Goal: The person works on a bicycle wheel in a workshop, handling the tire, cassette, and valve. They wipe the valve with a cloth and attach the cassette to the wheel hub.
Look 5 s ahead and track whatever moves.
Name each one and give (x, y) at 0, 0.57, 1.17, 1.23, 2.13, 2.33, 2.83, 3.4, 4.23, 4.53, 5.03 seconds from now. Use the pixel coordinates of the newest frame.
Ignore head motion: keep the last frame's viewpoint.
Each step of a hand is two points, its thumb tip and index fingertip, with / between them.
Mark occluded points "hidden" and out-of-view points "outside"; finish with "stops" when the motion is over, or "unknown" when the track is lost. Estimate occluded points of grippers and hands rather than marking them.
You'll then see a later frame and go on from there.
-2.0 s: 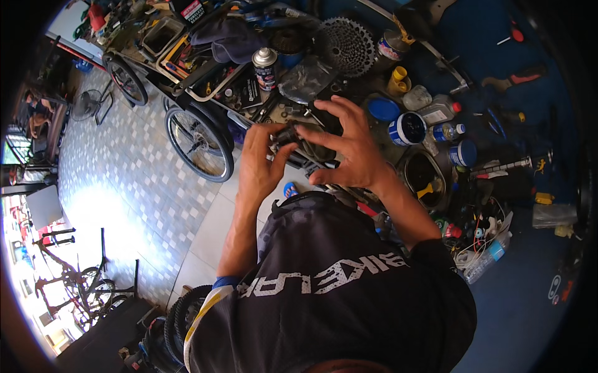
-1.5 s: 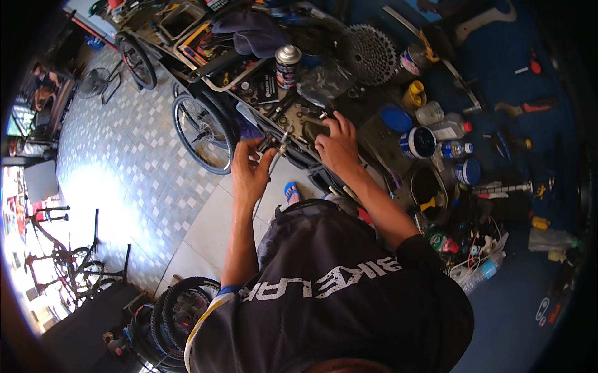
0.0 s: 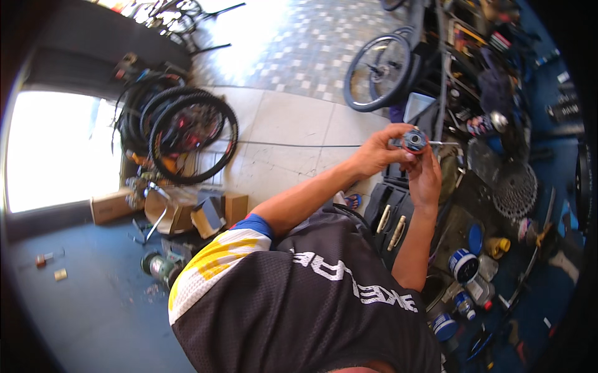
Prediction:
black cylindrical freehub body: (414, 141) (337, 118) (233, 90) (229, 90) (237, 110) (238, 108) (260, 99) (344, 119) (367, 141) (395, 180) (380, 191)
Maxxis bicycle wheel with red hub: (193, 137) (193, 137) (193, 137) (194, 142) (208, 146) (220, 143) (213, 161) (198, 192) (205, 105) (295, 40) (390, 35)
left hand: (411, 159)/(417, 134) (326, 139)/(329, 122) (170, 130)/(172, 135) (168, 135)/(165, 138) (177, 144)/(169, 132) (193, 141)/(185, 131) (176, 144)/(167, 143) (155, 180)/(149, 196) (133, 103)/(122, 62) (83, 43)/outside unknown
right hand: (431, 148)/(412, 138) (356, 118)/(333, 120) (247, 88)/(243, 91) (241, 90)/(237, 92) (246, 109)/(245, 112) (248, 107)/(246, 110) (271, 97)/(267, 99) (351, 118)/(346, 121) (373, 143)/(369, 141) (401, 181)/(398, 178) (386, 199)/(384, 196)

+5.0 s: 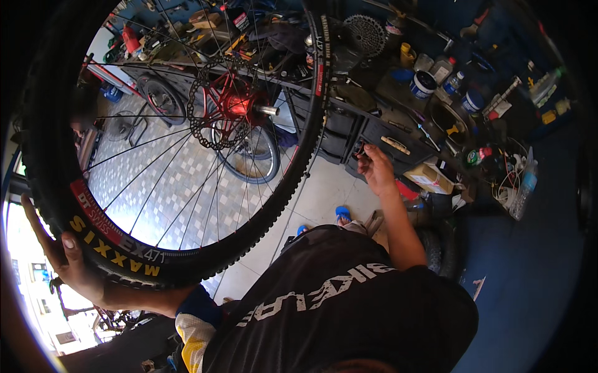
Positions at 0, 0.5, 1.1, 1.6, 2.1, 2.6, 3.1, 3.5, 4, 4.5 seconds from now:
black cylindrical freehub body: (361, 150) (347, 139) (299, 99) (269, 88) (283, 82) (386, 90) (379, 88) (376, 87) hidden hidden
Maxxis bicycle wheel with red hub: (232, 104) (205, 91) (211, 94) (218, 94) (231, 88) (244, 84) (249, 81) (247, 83) (256, 67) (244, 67)
left hand: (61, 234)/(30, 201) (68, 193)/(40, 168) (75, 185)/(61, 171) (75, 194)/(61, 180) (67, 197)/(57, 185) (55, 181)/(50, 172) (53, 179)/(44, 175) (54, 173)/(43, 170) (60, 151)/(47, 145) (72, 159)/(60, 150)
right hand: (367, 146)/(364, 148) (354, 135)/(351, 137) (297, 106)/(299, 96) (266, 98)/(270, 83) (282, 93)/(285, 79) (374, 92)/(379, 86) (371, 94)/(379, 84) (403, 85)/(418, 79) (401, 71)/(409, 61) (275, 103)/(264, 74)

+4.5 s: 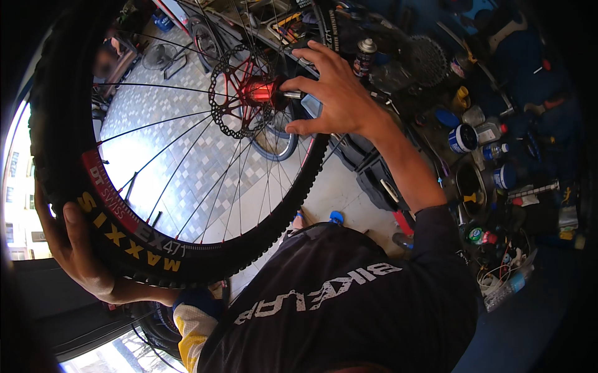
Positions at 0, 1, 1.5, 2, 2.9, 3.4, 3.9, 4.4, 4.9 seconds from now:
Maxxis bicycle wheel with red hub: (256, 90) (239, 95) (239, 97) (233, 102) (234, 101) (237, 104) (232, 105) (235, 108) (237, 108)
left hand: (60, 203)/(51, 169) (58, 201)/(53, 174) (63, 205)/(53, 178) (66, 204)/(47, 180) (61, 203)/(55, 175) (61, 201)/(53, 176) (63, 204)/(52, 176) (63, 204)/(55, 176) (64, 201)/(61, 177)
right hand: (290, 129)/(289, 87) (281, 127)/(278, 93) (276, 139)/(288, 98) (286, 125)/(278, 105) (293, 107)/(279, 98) (297, 120)/(272, 94) (312, 116)/(278, 99) (282, 128)/(282, 96) (278, 141)/(275, 107)

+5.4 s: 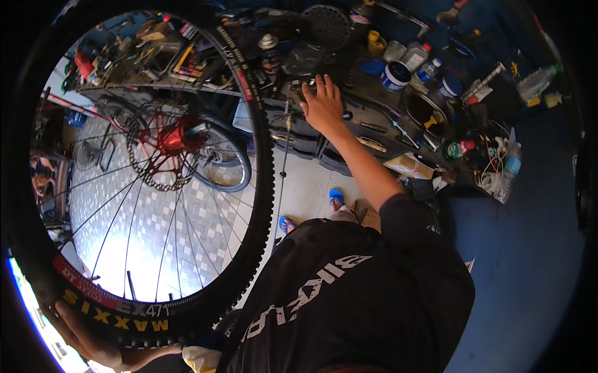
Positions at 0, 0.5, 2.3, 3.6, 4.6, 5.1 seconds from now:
black cylindrical freehub body: (349, 84) (349, 84) (234, 112) (209, 122) (202, 124) (198, 128)
left hand: (68, 311)/(49, 292) (58, 281)/(41, 265) unknown
right hand: (301, 103)/(302, 85) (309, 105)/(313, 102) (239, 125)/(231, 102) (214, 136)/(213, 112) (201, 121)/(224, 140) (214, 132)/(214, 119)

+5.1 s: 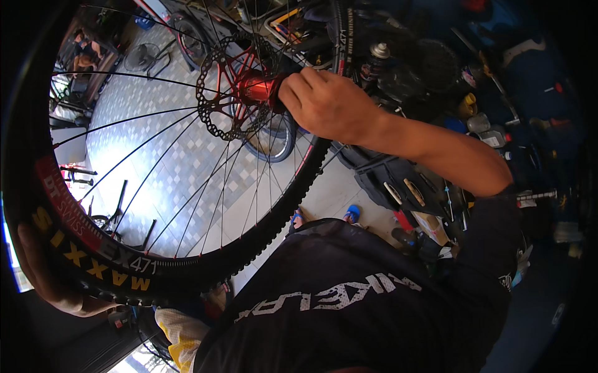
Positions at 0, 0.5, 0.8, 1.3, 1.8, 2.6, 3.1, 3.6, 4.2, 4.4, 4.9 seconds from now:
black cylindrical freehub body: (280, 94) (293, 97) (294, 96) (295, 95) (300, 98) (215, 223) (235, 211) (277, 181) hidden hidden hidden
Maxxis bicycle wheel with red hub: (254, 90) (259, 88) (259, 87) (261, 86) (268, 84) (213, 181) (233, 199) (274, 169) (282, 165) (290, 164) (296, 160)
small black metal tool: hidden hidden hidden hidden hidden hidden hidden hidden hidden (426, 241) (438, 202)
left hand: (41, 244)/(24, 207) (42, 241)/(28, 203) (43, 235)/(31, 197) (38, 227)/(27, 188) (39, 216)/(18, 167) (141, 186)/(123, 120) (225, 199)/(230, 172) (273, 166)/(286, 143) (283, 157)/(301, 145) (299, 159)/(318, 148) (314, 154)/(326, 136)
right hand: (291, 105)/(300, 93) (282, 94)/(296, 115) (290, 102)/(309, 91) (290, 102)/(308, 99) (297, 83)/(302, 117) (373, 224)/(388, 214) (369, 271)/(373, 271) (376, 273)/(383, 270) (393, 271)/(399, 268) (424, 252)/(428, 246) (440, 211)/(438, 204)

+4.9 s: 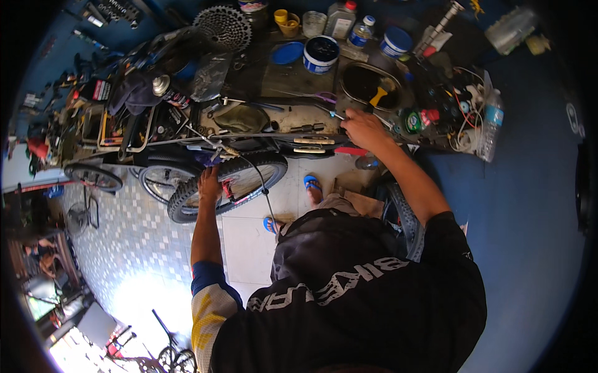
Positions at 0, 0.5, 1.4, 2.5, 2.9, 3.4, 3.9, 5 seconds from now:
small black metal tool: (343, 125) (346, 123) (322, 173) (214, 169) (245, 155) (268, 132) (339, 90) (298, 97)
left hand: (221, 183)/(216, 162) (305, 158)/(302, 151) (319, 187)/(304, 181) (218, 182)/(202, 171) (222, 156)/(237, 181) (269, 146)/(267, 127) (241, 149)/(239, 141) (226, 126)/(219, 124)
right hand: (352, 132)/(345, 127) (346, 132)/(344, 122) (323, 183)/(324, 172) (215, 156)/(236, 171) (232, 159)/(249, 150) (264, 142)/(274, 127) (332, 89)/(344, 85) (297, 97)/(296, 94)

